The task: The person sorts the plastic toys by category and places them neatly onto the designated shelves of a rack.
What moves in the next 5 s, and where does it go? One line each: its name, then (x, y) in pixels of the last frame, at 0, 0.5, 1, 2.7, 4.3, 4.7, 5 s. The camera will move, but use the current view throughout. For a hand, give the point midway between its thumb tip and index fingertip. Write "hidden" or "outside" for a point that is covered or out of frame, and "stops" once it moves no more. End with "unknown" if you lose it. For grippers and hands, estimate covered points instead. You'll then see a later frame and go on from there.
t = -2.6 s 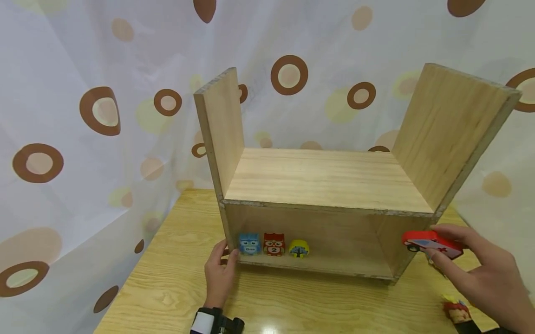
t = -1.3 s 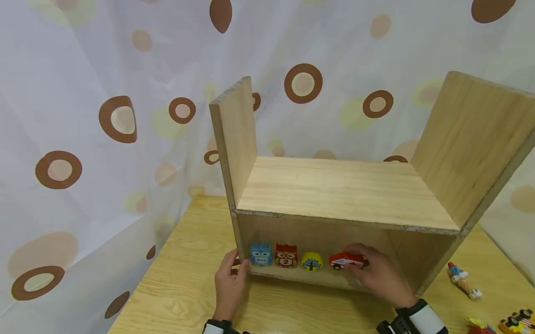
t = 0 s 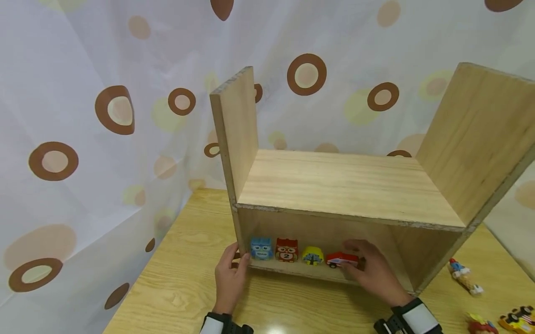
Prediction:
yellow toy tow truck: (518, 320) (518, 320) hidden (521, 317) hidden outside outside
right hand: (345, 249) (379, 250) (465, 250) (527, 306) unknown

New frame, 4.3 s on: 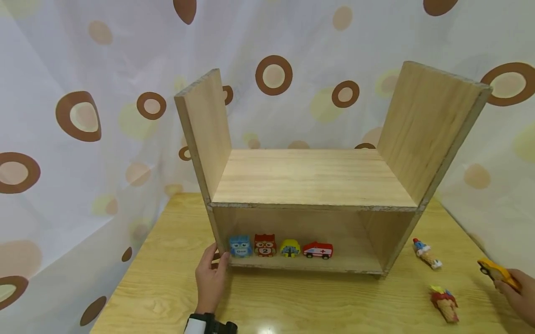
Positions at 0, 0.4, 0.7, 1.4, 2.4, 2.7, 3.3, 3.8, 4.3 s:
yellow toy tow truck: hidden (502, 259) (500, 246) (459, 241) (365, 237) (358, 238) (354, 243) (350, 247) (349, 250)

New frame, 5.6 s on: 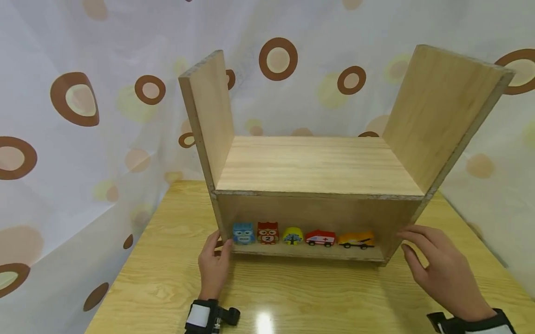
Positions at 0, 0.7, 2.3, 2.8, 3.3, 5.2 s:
blue-faced ice cream cone toy with red hat: (426, 242) (426, 242) (420, 236) (423, 237) (425, 239) (438, 186)
right hand: (401, 238) (455, 230) (421, 229) unknown

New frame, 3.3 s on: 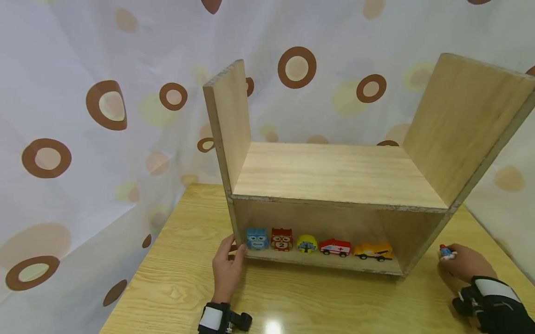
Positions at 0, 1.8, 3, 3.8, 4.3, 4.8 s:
blue-faced ice cream cone toy with red hat: (447, 253) (462, 198) (290, 164) (260, 169) (257, 168) (256, 170)
right hand: (445, 253) (460, 192) (292, 162) (263, 167) (264, 167) (281, 165)

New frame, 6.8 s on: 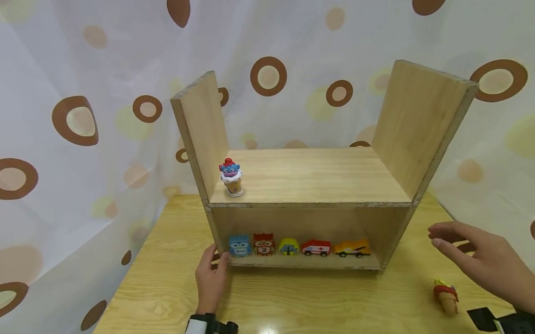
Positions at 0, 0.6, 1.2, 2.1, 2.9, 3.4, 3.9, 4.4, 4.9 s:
red ice cream cone toy with yellow top: (446, 296) (446, 296) (437, 283) (445, 263) (444, 222) (362, 187) (317, 174) (282, 168) (271, 173)
right hand: (429, 232) (432, 273) (427, 284) (432, 252) (442, 207) (361, 176) (316, 168) (283, 163) (272, 167)

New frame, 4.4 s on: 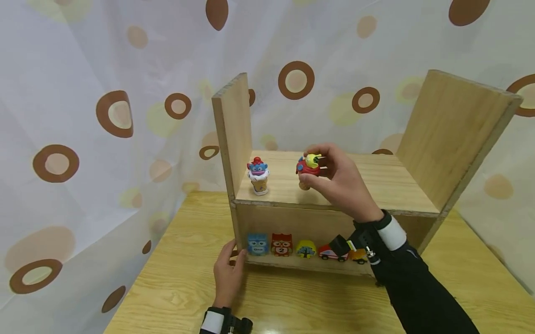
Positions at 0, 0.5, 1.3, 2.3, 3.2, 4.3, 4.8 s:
red ice cream cone toy with yellow top: (308, 170) (295, 174) (290, 174) stops
right hand: (309, 166) (297, 169) (293, 171) (348, 171) (492, 229) unknown

